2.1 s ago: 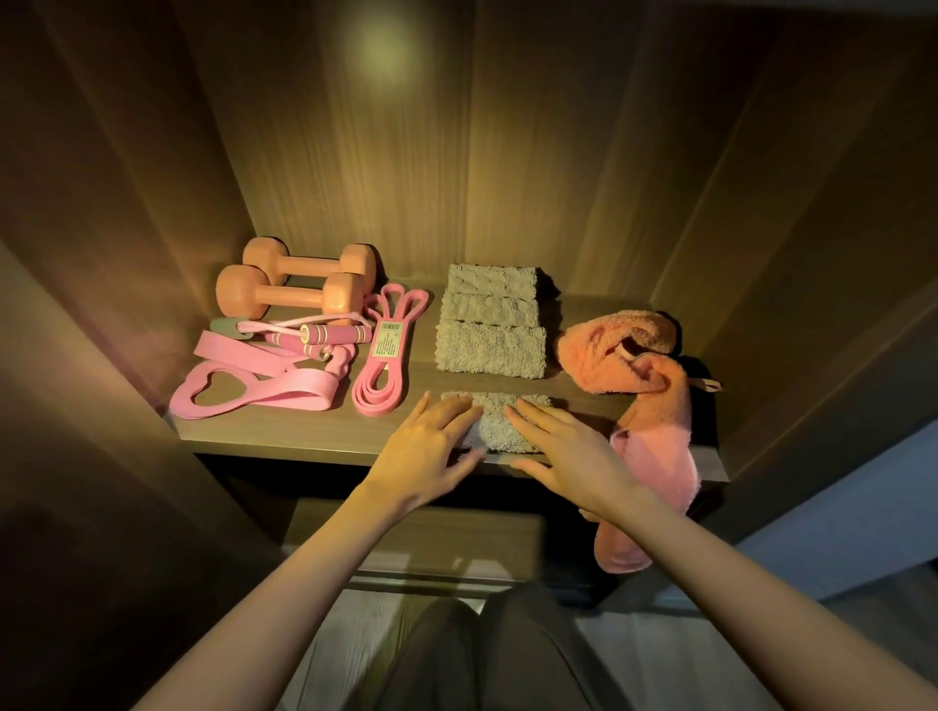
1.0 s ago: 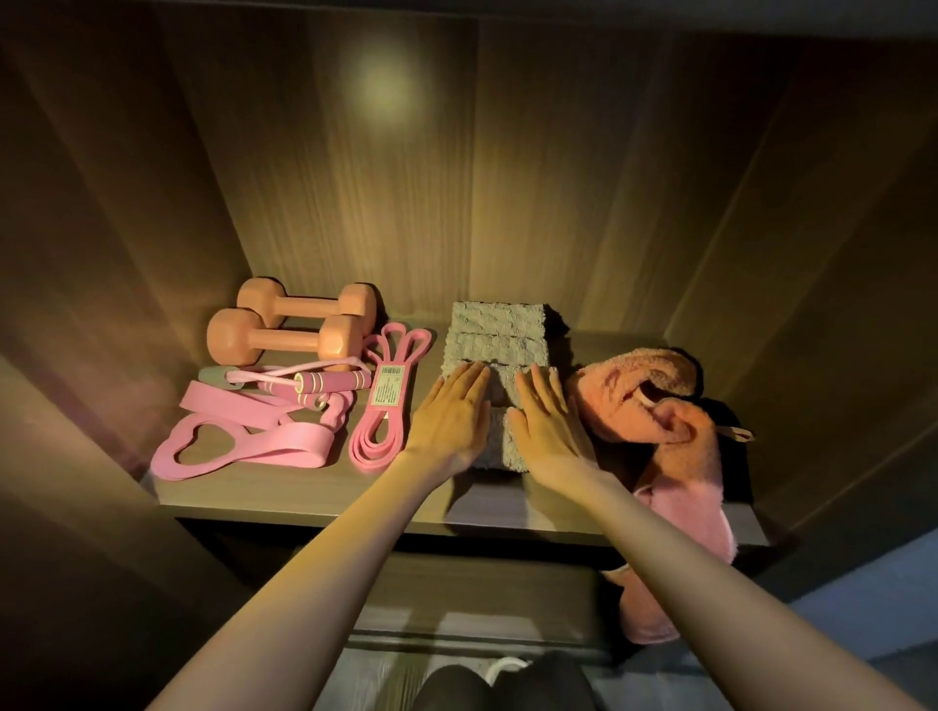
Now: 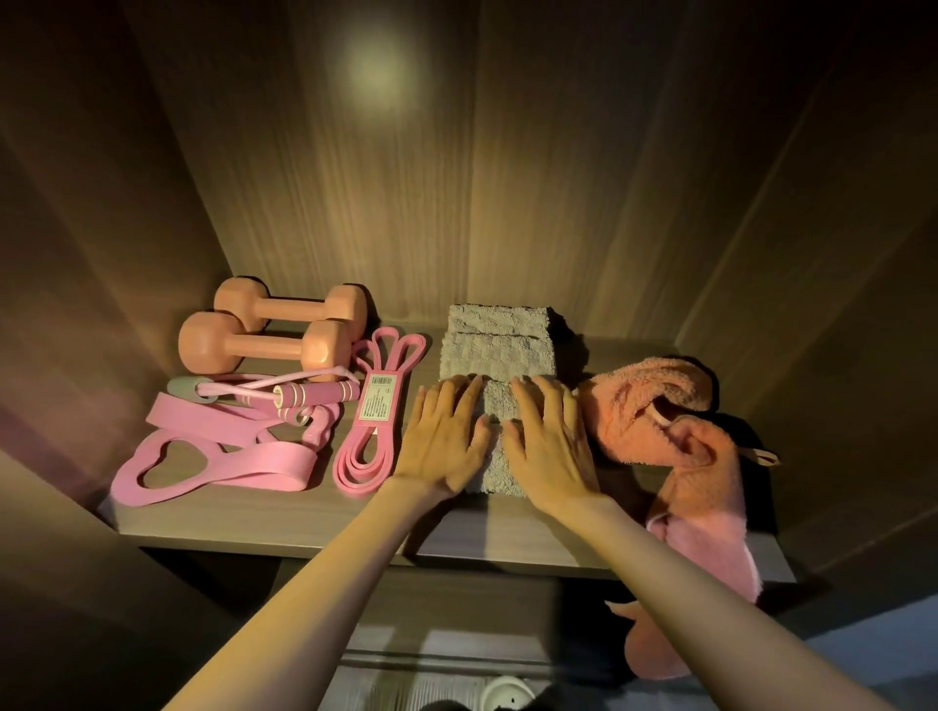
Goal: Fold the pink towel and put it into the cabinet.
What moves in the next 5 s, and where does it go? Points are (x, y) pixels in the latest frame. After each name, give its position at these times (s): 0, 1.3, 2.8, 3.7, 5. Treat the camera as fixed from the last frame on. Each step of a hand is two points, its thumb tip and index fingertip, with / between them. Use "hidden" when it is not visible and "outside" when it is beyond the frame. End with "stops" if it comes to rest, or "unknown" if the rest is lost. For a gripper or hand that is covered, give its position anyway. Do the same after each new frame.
pink towel: (695, 476) (677, 488) (723, 672) outside (610, 691)
folded grey towel: (495, 463) (516, 472) stops
left hand: (485, 416)/(477, 378) (564, 401)/(566, 362) (610, 526)/(585, 519) (644, 619)/(578, 459) (481, 547)/(473, 509)
right hand: (509, 419)/(516, 384) (663, 421)/(668, 401) outside (880, 496)/(820, 493) (768, 589)/(729, 570)

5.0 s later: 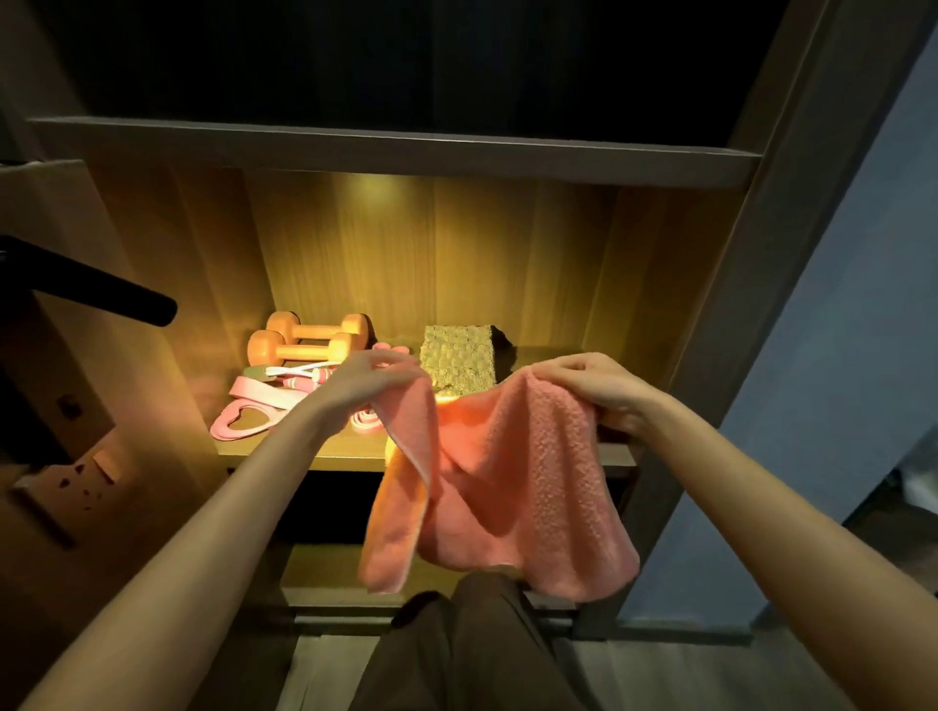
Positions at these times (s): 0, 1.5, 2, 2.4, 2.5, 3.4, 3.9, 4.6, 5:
pink towel: (498, 476) (492, 486) (490, 480) (519, 456) (534, 448) (513, 427) (497, 454) (488, 464) (492, 501)
left hand: (425, 371)/(424, 368) (497, 382)/(496, 375) (505, 375)/(498, 376) (529, 404)/(526, 398) (526, 421)/(524, 422) (380, 349)/(375, 340) (367, 352)/(347, 355) (471, 373)/(467, 373) (481, 360)/(490, 373)
right hand: (529, 374)/(525, 380) (505, 386)/(516, 363) (505, 385)/(506, 359) (562, 330)/(555, 309) (592, 310)/(582, 290) (678, 334)/(659, 327) (646, 351)/(646, 357) (506, 353)/(513, 364) (491, 370)/(492, 364)

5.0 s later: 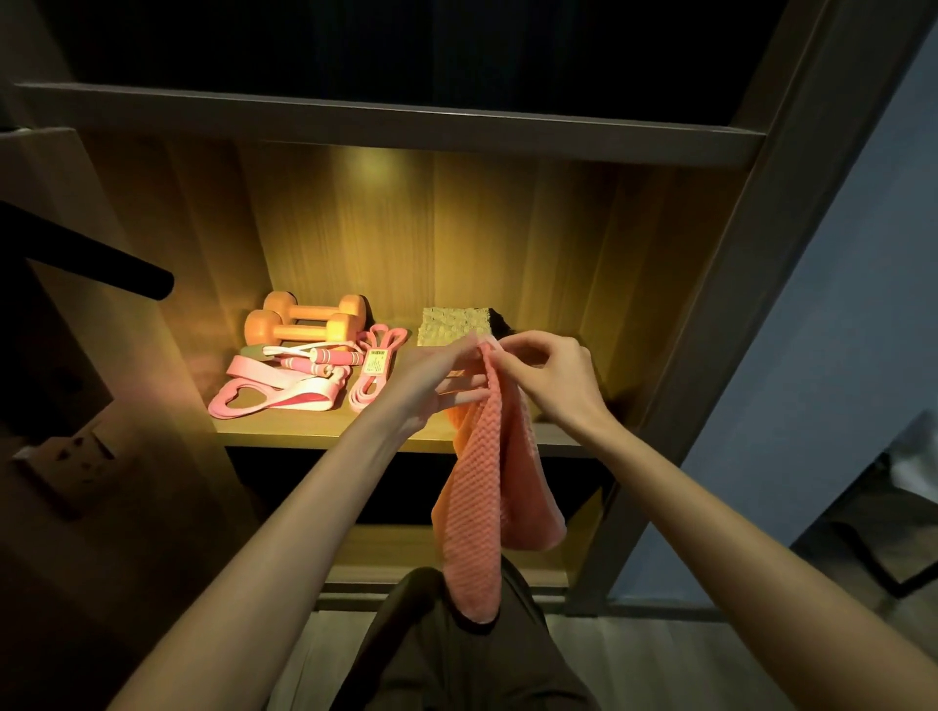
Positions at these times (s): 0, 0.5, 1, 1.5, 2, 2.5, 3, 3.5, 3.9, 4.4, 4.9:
pink towel: (491, 476) (510, 431) (533, 438) (496, 405) (555, 453) (584, 328) (564, 433) (560, 420) stops
left hand: (481, 337)/(490, 351) (482, 299)/(520, 331) (474, 335)/(473, 328) (486, 324)/(471, 323) (500, 324)/(494, 327) (528, 328)/(524, 322) (528, 502)/(515, 484) (524, 423)/(518, 427) (519, 427)/(502, 423) (506, 485)/(533, 438) (501, 468)/(530, 437)
right hand: (491, 347)/(492, 342) (521, 328)/(524, 323) (577, 300)/(578, 294) (580, 305)/(580, 305) (628, 315)/(623, 319) (655, 313)/(652, 323) (623, 481)/(629, 490) (619, 431)/(623, 434) (612, 446)/(619, 440) (614, 451)/(617, 443) (588, 474)/(583, 438)

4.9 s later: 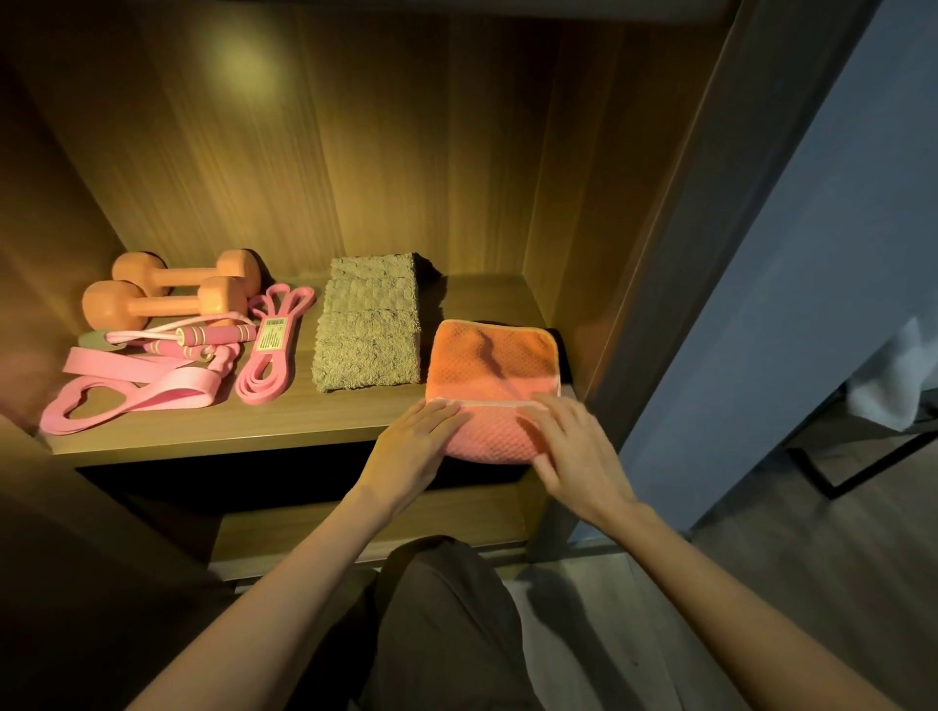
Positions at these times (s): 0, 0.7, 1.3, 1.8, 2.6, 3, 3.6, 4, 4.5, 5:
pink towel: (494, 396) (494, 381) (494, 382) (492, 382) (485, 384) (486, 368) (484, 368) (470, 383) (389, 411) (334, 414)
left hand: (432, 454)/(463, 415) (452, 369)/(437, 366) (446, 378)/(433, 389) (450, 402)/(466, 384) (456, 386)/(454, 362) (452, 357)/(469, 338) (465, 386)/(471, 336) (426, 408)/(446, 361) (352, 453)/(364, 397) (279, 443)/(303, 397)
right hand: (532, 453)/(524, 411) (534, 370)/(539, 363) (541, 384)/(551, 361) (531, 418)/(517, 382) (531, 382)/(515, 351) (529, 380)/(494, 330) (509, 394)/(496, 333) (503, 406)/(487, 359) (440, 436)/(421, 390) (371, 453)/(346, 409)

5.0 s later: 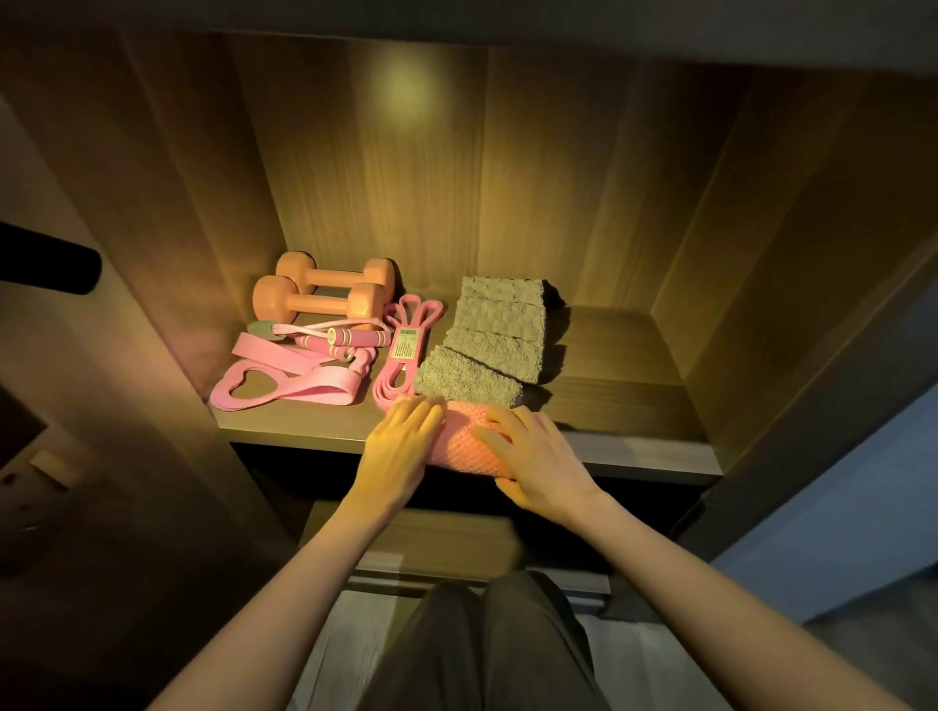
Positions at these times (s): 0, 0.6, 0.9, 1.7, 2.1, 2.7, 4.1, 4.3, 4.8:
pink towel: (467, 437) (470, 447) (474, 446) (498, 389) (496, 390) (488, 405) (492, 381) stops
folded grey towel: (469, 381) (470, 382) (480, 380) (499, 247) (503, 281) (508, 270) stops
folded grey towel: (494, 353) (494, 353) (494, 353) (494, 353) (494, 353) (488, 352) (499, 303) stops
left hand: (411, 456)/(440, 415) (428, 485)/(452, 432) (427, 472)/(454, 425) (490, 408)/(493, 371) (489, 413)/(492, 370) (464, 433)/(478, 387) (491, 410)/(487, 368) stops
right hand: (499, 483)/(481, 435) (462, 403)/(456, 370) (496, 389)/(469, 364) (515, 259)/(503, 226) (535, 311)/(482, 276) (488, 368)/(471, 338) (492, 317)/(489, 293) (484, 319)/(481, 282) (515, 319)/(477, 287)

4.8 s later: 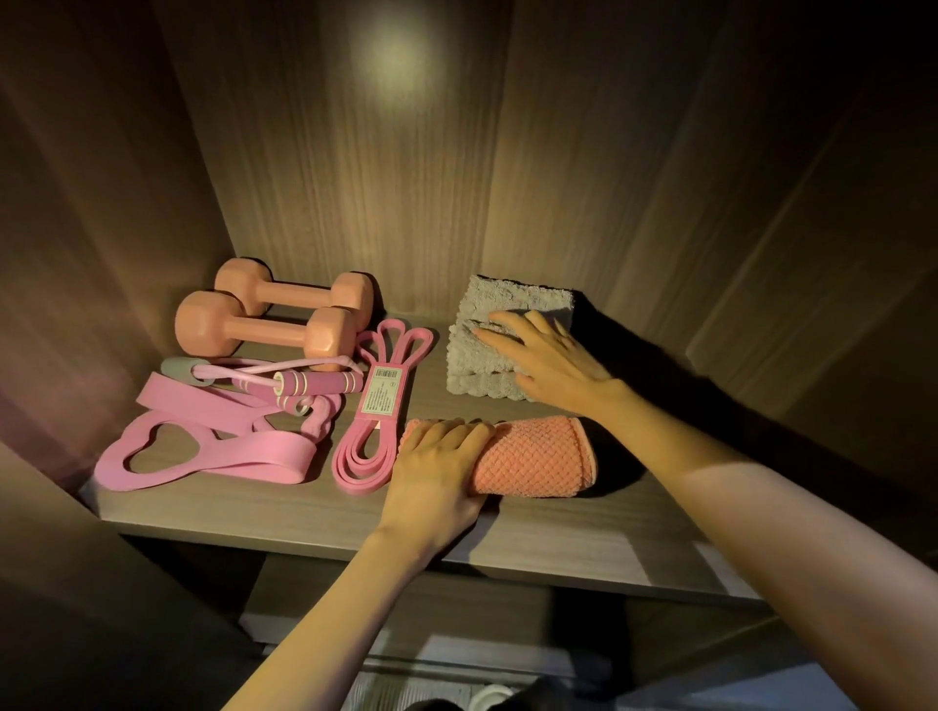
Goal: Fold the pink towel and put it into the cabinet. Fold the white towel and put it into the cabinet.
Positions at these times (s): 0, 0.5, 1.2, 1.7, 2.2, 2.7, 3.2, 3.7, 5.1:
pink towel: (498, 456) (498, 453) (498, 455) (504, 446) (499, 419) (507, 421) (514, 436) (514, 436) hidden
left hand: (496, 499)/(491, 435) (499, 496)/(491, 434) (482, 487)/(486, 439) (496, 480)/(493, 410) (483, 435)/(486, 382) (496, 451)/(494, 378) (584, 579)/(559, 449) (848, 672)/(844, 547) unknown
right hand: (527, 365)/(481, 321) (517, 369)/(493, 319) (524, 372)/(503, 323) (543, 464)/(531, 410) (541, 437)/(529, 393) (559, 451)/(545, 389) (680, 607)/(666, 487) (897, 696)/(885, 587) unknown

